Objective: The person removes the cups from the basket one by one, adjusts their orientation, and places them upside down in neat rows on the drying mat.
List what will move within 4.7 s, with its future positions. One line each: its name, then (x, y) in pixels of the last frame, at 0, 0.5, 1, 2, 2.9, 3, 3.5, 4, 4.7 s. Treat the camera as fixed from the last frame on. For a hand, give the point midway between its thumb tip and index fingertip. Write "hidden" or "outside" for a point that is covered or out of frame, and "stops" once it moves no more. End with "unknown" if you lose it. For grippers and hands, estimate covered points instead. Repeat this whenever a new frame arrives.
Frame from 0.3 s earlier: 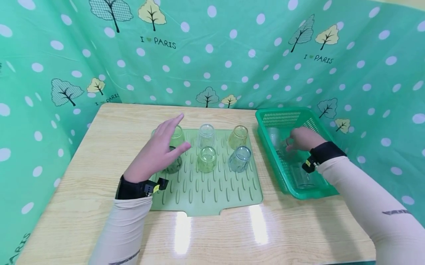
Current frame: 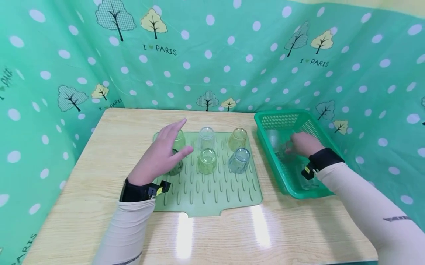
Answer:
pink translucent glass cup: (287, 150) (296, 139) (254, 142) (215, 156) (183, 186) (183, 187) (178, 192) (174, 191) (174, 191)
left hand: (186, 134) (196, 144) (209, 148) (214, 156) (186, 188) (183, 189) (175, 191) (188, 155) (194, 131)
right hand: (287, 151) (300, 139) (252, 143) (210, 159) (219, 153) (219, 153) (219, 150) (217, 138) (213, 132)

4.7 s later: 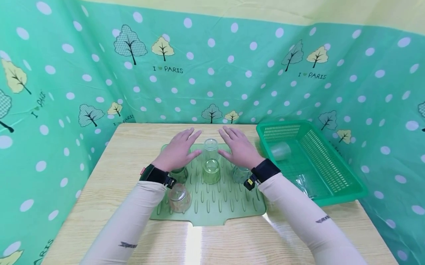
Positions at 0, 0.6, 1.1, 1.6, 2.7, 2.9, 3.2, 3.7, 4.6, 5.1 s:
frosted pale glass cup: (281, 151) (281, 151) (281, 151) hidden (277, 147) (275, 146) (275, 147) (275, 148) (293, 158) (275, 143)
left hand: (198, 141) (197, 142) (195, 145) (178, 138) (166, 132) (166, 132) (165, 133) (168, 134) (182, 149) (189, 147)
right hand: (216, 141) (214, 143) (219, 145) (273, 140) (278, 148) (277, 149) (276, 151) (278, 155) (294, 158) (277, 144)

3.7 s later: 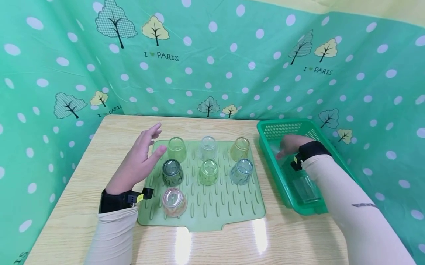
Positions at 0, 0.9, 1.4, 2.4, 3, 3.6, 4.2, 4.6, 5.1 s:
frosted pale glass cup: (276, 150) (295, 161) (278, 146) (222, 163) (211, 171) (208, 200) stops
left hand: (159, 135) (176, 154) (184, 153) (215, 164) (209, 172) (213, 202) (216, 201) (213, 184) (195, 145)
right hand: (278, 157) (296, 162) (281, 148) (227, 168) (214, 176) (223, 166) (223, 162) (218, 149) (217, 141)

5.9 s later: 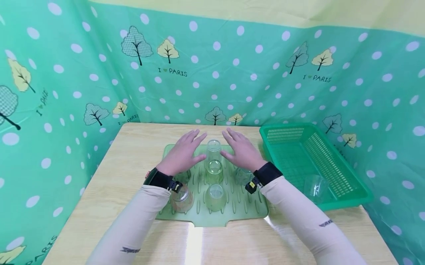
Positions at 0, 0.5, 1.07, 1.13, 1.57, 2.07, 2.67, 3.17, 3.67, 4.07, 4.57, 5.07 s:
clear glass cup: (315, 188) (315, 188) (315, 188) (315, 188) (315, 188) (310, 186) (303, 185) (302, 185) (302, 176) (303, 160) (285, 159) hidden
left hand: (204, 145) (203, 147) (187, 141) (185, 141) (176, 140) (177, 141) unknown
right hand: (219, 142) (224, 138) (288, 128) (293, 131) (305, 160) (315, 187) (306, 182) (305, 184) (305, 173) (305, 160) (287, 159) unknown

